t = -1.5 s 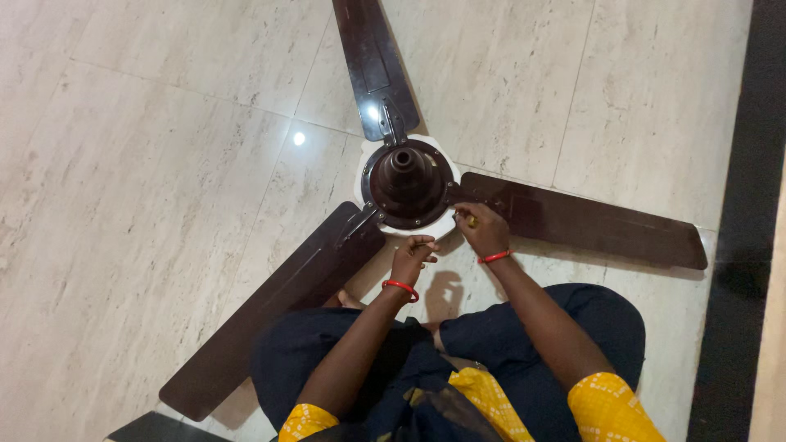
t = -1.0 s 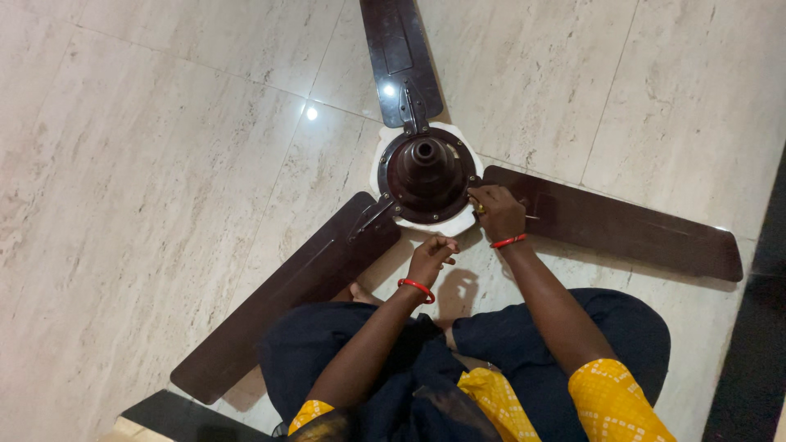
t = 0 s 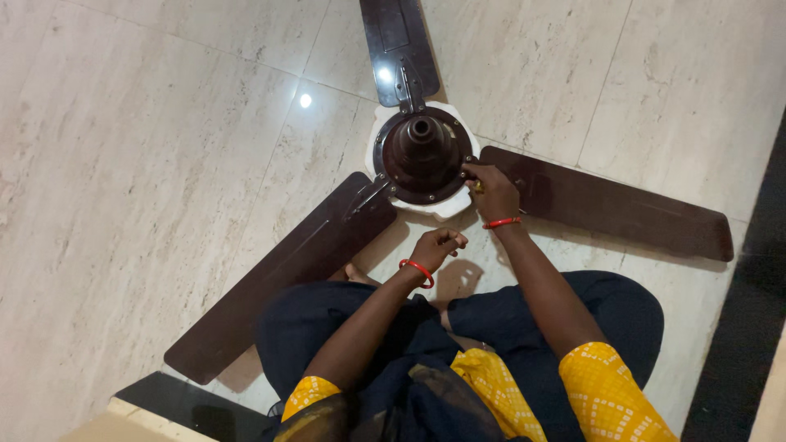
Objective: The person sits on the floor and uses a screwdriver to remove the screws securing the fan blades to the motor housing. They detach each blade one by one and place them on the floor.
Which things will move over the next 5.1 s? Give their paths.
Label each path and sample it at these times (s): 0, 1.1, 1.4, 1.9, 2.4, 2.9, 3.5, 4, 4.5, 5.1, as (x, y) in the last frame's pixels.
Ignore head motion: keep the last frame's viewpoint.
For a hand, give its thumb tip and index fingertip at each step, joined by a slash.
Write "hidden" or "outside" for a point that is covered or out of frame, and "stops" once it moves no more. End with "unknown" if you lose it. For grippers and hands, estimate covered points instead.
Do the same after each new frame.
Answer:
yellow-handled screwdriver: (479, 188) (494, 209) (472, 195) (469, 185) (463, 186) (464, 186) (463, 181) (466, 185) (467, 180) (470, 179)
left hand: (458, 241)/(463, 241) (456, 236)/(454, 228) (458, 241)/(458, 235) (458, 245)/(458, 240) (439, 235)/(440, 215) (442, 242)/(439, 217) stops
right hand: (466, 182)/(466, 166) (481, 209)/(488, 201) (468, 189)/(452, 169) (459, 176)/(460, 173) (454, 180)/(465, 178) (459, 180)/(460, 177) (455, 177)/(459, 173) (458, 181)/(458, 171) (454, 177)/(466, 175) (453, 177)/(468, 175)

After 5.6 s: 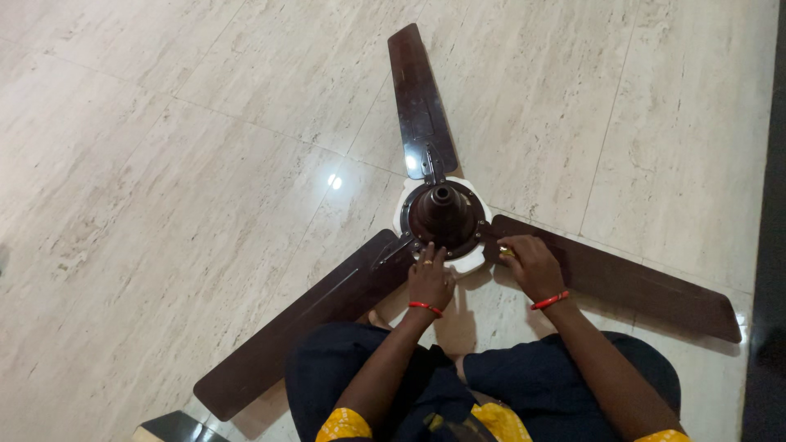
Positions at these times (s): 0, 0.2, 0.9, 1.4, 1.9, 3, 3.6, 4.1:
yellow-handled screwdriver: (506, 253) (510, 246) (500, 229) (492, 235) (486, 232) (487, 230) (491, 236) (485, 238)
left hand: (451, 277)/(441, 249) (442, 283)/(427, 248) (434, 285)/(414, 249) (436, 284)/(415, 249) (436, 287)/(415, 250) (433, 286)/(413, 250) (420, 283)/(400, 250) (422, 284)/(402, 250)
right hand: (504, 259)/(505, 245) (515, 246)/(522, 232) (512, 228)/(514, 217) (497, 235)/(501, 220) (494, 232)/(498, 206) (496, 228)/(498, 216) (501, 235)/(500, 221) (476, 240)/(489, 234)

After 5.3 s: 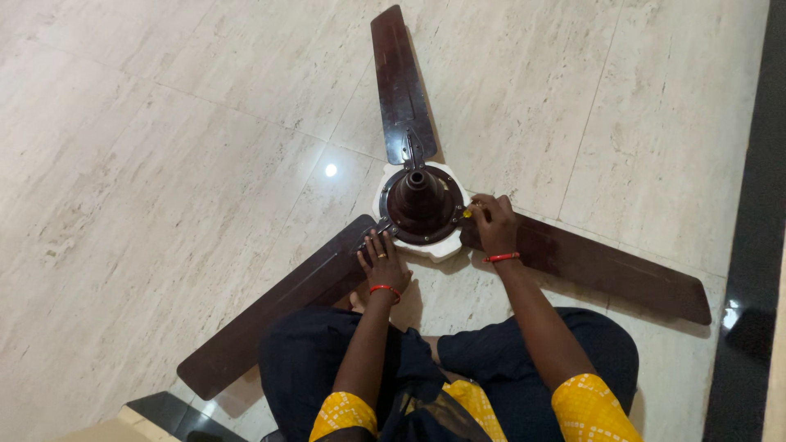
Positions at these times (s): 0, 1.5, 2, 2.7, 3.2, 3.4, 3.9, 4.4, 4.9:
right hand: (471, 207)/(475, 197) (459, 216)/(476, 213) (448, 218)/(453, 221) (470, 207)/(474, 185) (469, 210)/(475, 200) (459, 209)/(467, 201) (445, 214)/(457, 201) (466, 216)/(471, 200) (458, 204)/(458, 208)

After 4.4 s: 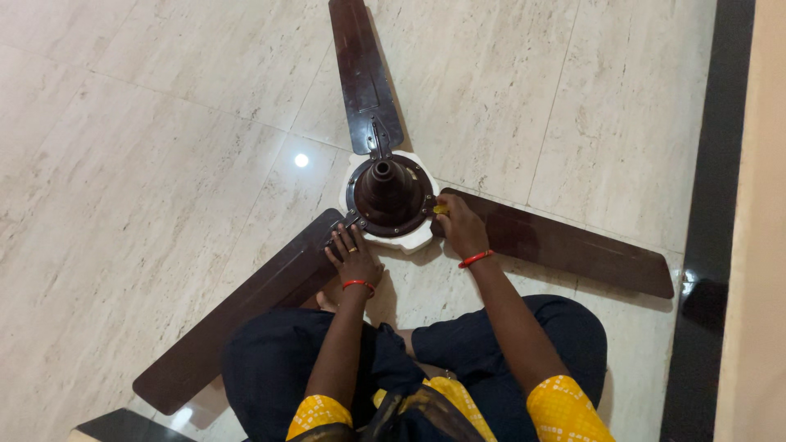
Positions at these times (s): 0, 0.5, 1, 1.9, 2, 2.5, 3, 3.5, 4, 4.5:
yellow-handled screwdriver: (440, 210) hidden hidden hidden hidden hidden hidden (465, 238) (498, 219) (495, 220)
left hand: (383, 264)/(351, 226) (390, 264)/(356, 227) (393, 261)/(356, 227) (395, 263)/(359, 227) (394, 264)/(359, 227) (394, 263)/(359, 226) (397, 258)/(359, 226) (391, 259)/(361, 225) (359, 262)/(340, 229) (338, 252)/(331, 232)
right hand: (437, 215)/(441, 198) (429, 202)/(429, 207) (429, 197)/(432, 197) (424, 208)/(434, 202) (426, 202)/(436, 199) (449, 201)/(453, 204) (446, 213)/(450, 208) (466, 249)/(474, 240) (499, 223)/(510, 209) (494, 226)/(512, 202)

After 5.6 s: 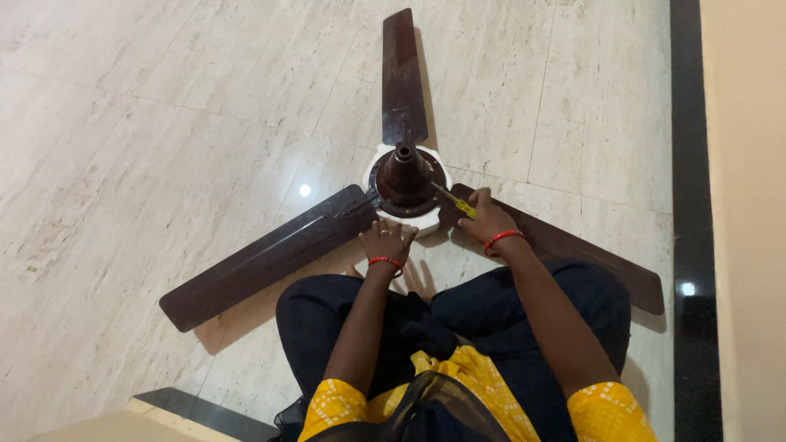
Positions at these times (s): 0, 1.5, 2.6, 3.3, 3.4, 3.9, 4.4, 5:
yellow-handled screwdriver: (457, 203) (450, 200) (442, 209) (439, 204) (440, 198) (443, 187) (438, 190) (432, 189)
brown three-blade ceiling fan: (407, 180) (397, 155) stops
left hand: (416, 233)/(399, 225) (422, 219)/(412, 204) (416, 239)/(413, 224) (417, 240)/(413, 225) (418, 240)/(413, 224) (425, 197)/(423, 172) (428, 199)/(436, 174) (428, 201)/(427, 179)
right hand: (456, 224)/(474, 202) (451, 203)/(457, 199) (444, 221)/(455, 213) (440, 215)/(448, 205) (435, 206)/(446, 200) (433, 192)/(438, 181) (431, 196)/(435, 185) (433, 191)/(433, 173)

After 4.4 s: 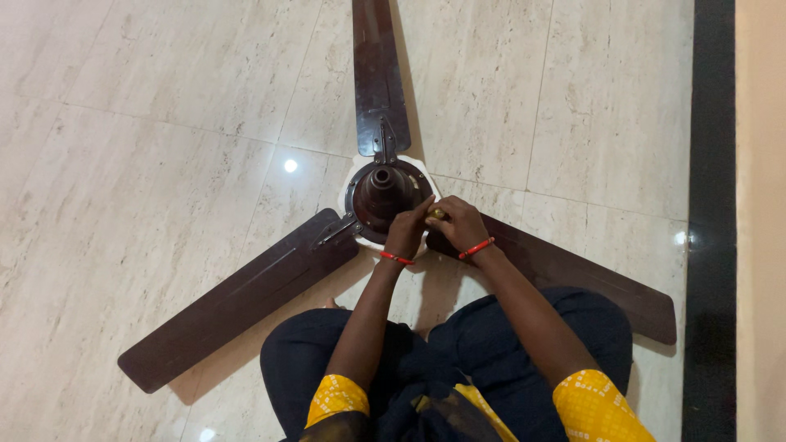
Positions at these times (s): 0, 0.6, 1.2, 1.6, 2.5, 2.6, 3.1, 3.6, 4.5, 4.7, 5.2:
yellow-handled screwdriver: (437, 214) (430, 213) (426, 217) (427, 222) (428, 217) (424, 219) (423, 228) (425, 230) (418, 227) stops
left hand: (426, 221)/(433, 194) (425, 223)/(423, 201) (428, 224)/(419, 206) (424, 226)/(414, 191) (426, 225)/(422, 215) (425, 223)/(421, 210) (426, 230)/(420, 224) (424, 240)/(416, 227) (411, 226)/(409, 205) (409, 225)/(414, 210) (415, 227)/(415, 206)
right hand: (430, 222)/(434, 209) (431, 218)/(431, 199) (425, 220)/(421, 205) (432, 225)/(418, 207) (438, 218)/(428, 205) (432, 224)/(426, 211) (423, 237)/(425, 230) (438, 235)/(420, 219) (426, 226)/(424, 215) (429, 221)/(423, 209) (428, 223)/(422, 208)

